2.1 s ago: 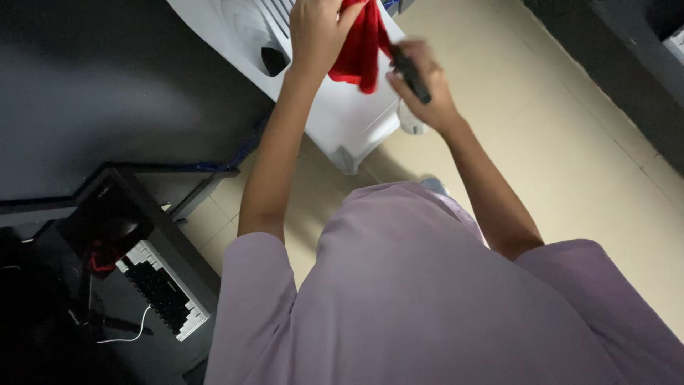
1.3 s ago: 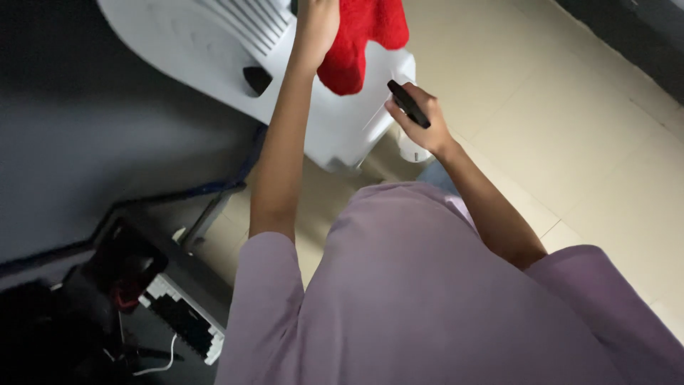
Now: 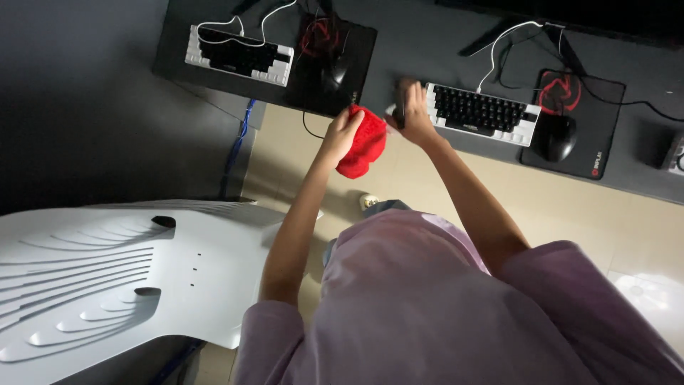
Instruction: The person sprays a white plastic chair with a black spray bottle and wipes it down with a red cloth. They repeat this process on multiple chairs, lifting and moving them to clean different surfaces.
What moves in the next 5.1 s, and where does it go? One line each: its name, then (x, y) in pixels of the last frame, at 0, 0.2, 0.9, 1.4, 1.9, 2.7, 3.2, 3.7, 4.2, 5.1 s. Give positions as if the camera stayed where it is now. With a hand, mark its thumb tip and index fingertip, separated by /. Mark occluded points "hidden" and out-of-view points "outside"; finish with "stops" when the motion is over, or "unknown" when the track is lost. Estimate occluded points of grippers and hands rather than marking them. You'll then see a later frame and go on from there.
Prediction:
red cloth: (363, 142) (367, 141) (372, 136) (361, 204) (279, 274) (205, 271) (215, 256) (217, 261) (208, 283) (197, 281)
spray bottle with black trigger: (398, 111) (392, 101) (423, 132) stops
left hand: (360, 115)/(360, 113) (363, 113)/(362, 112) (370, 112)/(372, 112) (346, 183)/(348, 184) (235, 290)/(241, 285) (203, 316)/(207, 310) (193, 284)/(189, 285) (213, 281)/(204, 284) (196, 307)/(184, 310) (198, 304)/(186, 311)
right hand: (385, 120)/(406, 83) (379, 104)/(402, 69) (402, 129)/(417, 101) (376, 204)/(376, 197) (302, 236)/(306, 232) (236, 249)/(240, 244) (219, 225)/(216, 211) (227, 243)/(220, 235) (205, 287)/(193, 274) (193, 295)/(178, 278)

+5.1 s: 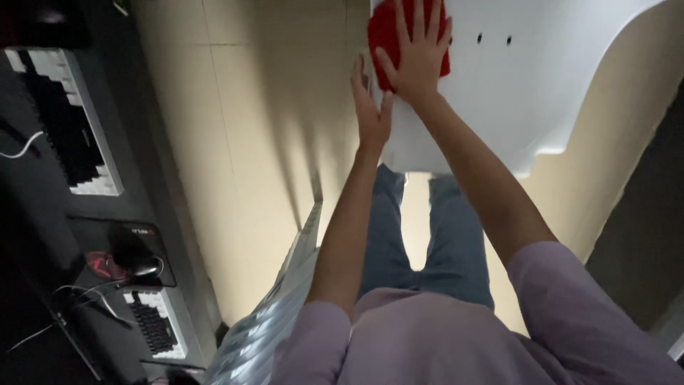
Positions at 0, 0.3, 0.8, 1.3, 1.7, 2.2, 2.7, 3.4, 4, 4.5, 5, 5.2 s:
red cloth: (406, 43) (389, 122) (453, 49) (434, 73) (451, 94) (490, 146) (470, 90) (387, 95) outside outside outside outside
left hand: (390, 89)/(358, 59) (350, 102)/(327, 79) (421, 133)/(399, 101) (409, 140)/(384, 109) (413, 144)/(392, 115) (414, 155)/(407, 130) (432, 168)/(431, 145) (365, 104)/(332, 81) (317, 72)/(248, 32) outside outside outside
right hand: (378, 46)/(399, 2) (367, 143)/(369, 100) (440, 68)/(453, 24) (427, 103)/(424, 61) (423, 113)/(442, 77) (469, 170)/(482, 135) (446, 114)/(459, 80) (378, 124)/(366, 83) outside outside outside outside

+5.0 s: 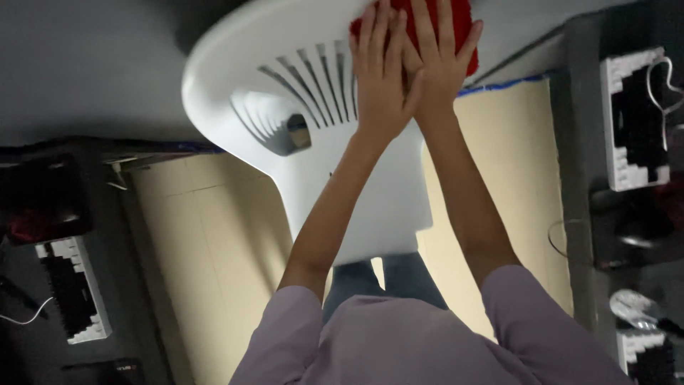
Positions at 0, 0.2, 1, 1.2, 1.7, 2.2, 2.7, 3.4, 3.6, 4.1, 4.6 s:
red cloth: (422, 32) (456, 60) (422, 109) (395, 64) (291, 62) (368, 47) (342, 114) (394, 62) (393, 74) (387, 150) (433, 242)
left hand: (424, 64)/(398, 16) (451, 95)/(430, 54) (394, 132)/(379, 107) (347, 106)/(321, 80) (274, 95)/(261, 76) (282, 98)/(288, 71) (308, 122)/(309, 111) (368, 86)/(365, 60) (380, 98)/(368, 69) (380, 164)/(369, 145) (404, 218)/(403, 206)
right hand: (396, 40)/(397, 11) (427, 72)/(428, 48) (404, 127)/(391, 105) (397, 76)/(394, 51) (288, 77)/(263, 73) (367, 65)/(355, 44) (344, 127)/(322, 121) (390, 68)/(377, 58) (382, 82)/(371, 67) (378, 164)/(369, 147) (414, 237)/(409, 218)

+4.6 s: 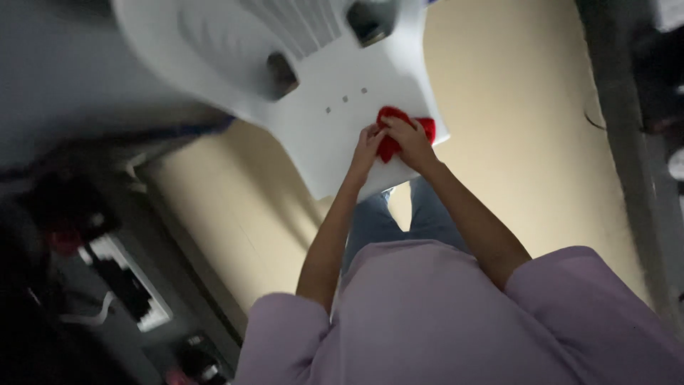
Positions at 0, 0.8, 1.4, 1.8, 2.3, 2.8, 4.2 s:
red cloth: (404, 133) (609, 64) outside stops
white plastic chair: (345, 99) (345, 99) (345, 99) (345, 99) (379, 63) (372, 57) (387, 58)
left hand: (381, 133)/(378, 124) (556, 71)/(539, 55) (578, 17)/outside (462, 66)/(453, 58) (340, 118)/(320, 119) (329, 103)/(314, 113) (347, 125)/(329, 137)
right hand: (396, 147)/(384, 129) (574, 83)/(610, 46) (568, 32)/(603, 1) (482, 56)/(482, 28) (448, 41)/(456, 41) (440, 38)/(452, 50) (468, 14)/(471, 22)

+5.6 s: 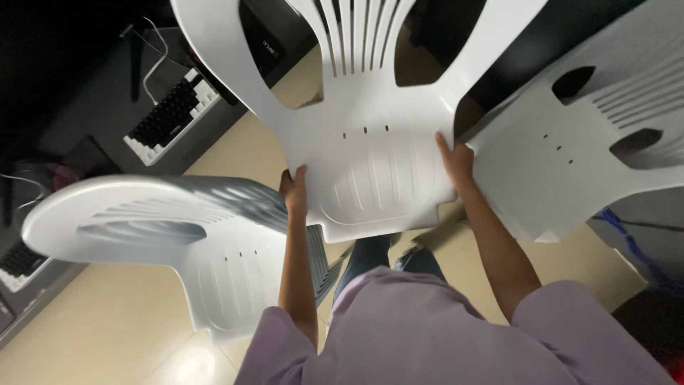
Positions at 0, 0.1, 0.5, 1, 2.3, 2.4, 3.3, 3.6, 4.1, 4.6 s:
red cloth: (673, 372) (673, 372) (673, 372) (673, 372) (673, 372) (673, 372) outside outside outside outside
white plastic chair: (366, 130) (361, 134) (333, 133) (309, 115) (257, 142) stops
left hand: (302, 167)/(296, 168) (304, 168)/(298, 170) (285, 163)/(280, 165) (263, 142)/(255, 144) (381, 220)/(383, 199) (411, 231)/(415, 212) (603, 234)/(605, 217) (606, 250)/(607, 235) (621, 286)/(631, 272) (546, 209)/(550, 201)
right hand: (436, 137)/(446, 153) (428, 136)/(438, 148) (387, 132)/(395, 139) (358, 110)/(368, 120) (408, 230)/(427, 213) (440, 248)/(460, 235) (593, 254)/(611, 255) (583, 256)/(598, 259) (637, 287)/(625, 272) (563, 222)/(577, 211)

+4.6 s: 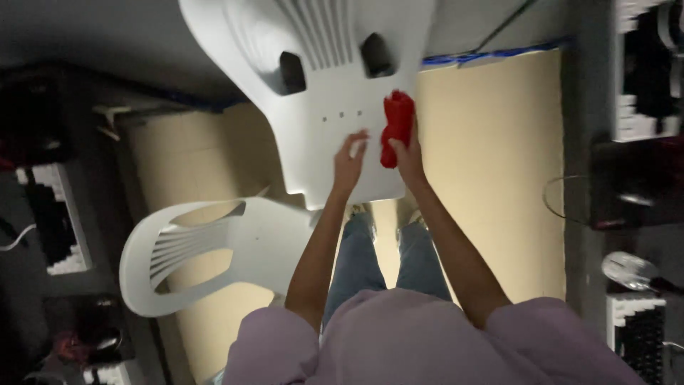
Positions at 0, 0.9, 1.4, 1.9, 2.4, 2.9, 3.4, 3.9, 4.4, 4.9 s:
red cloth: (397, 128) (321, 106) (315, 92) (312, 96) (305, 120) (308, 131) (309, 100) (290, 145) (334, 91) (359, 173)
left hand: (367, 143)/(366, 133) (305, 145)/(283, 131) (309, 149)/(287, 137) (307, 147)/(283, 137) (309, 143)/(281, 124) (307, 151)/(286, 134) (309, 149)/(281, 128) (273, 140)/(248, 123) (318, 169)/(302, 152) (337, 176)/(326, 154)
right hand: (393, 137)/(405, 111) (310, 125)/(309, 91) (308, 107)/(306, 75) (309, 107)/(307, 78) (298, 140)/(294, 107) (300, 149)/(297, 119) (299, 107)/(307, 80) (280, 178)/(277, 139) (329, 115)/(329, 83) (351, 192)/(348, 162)

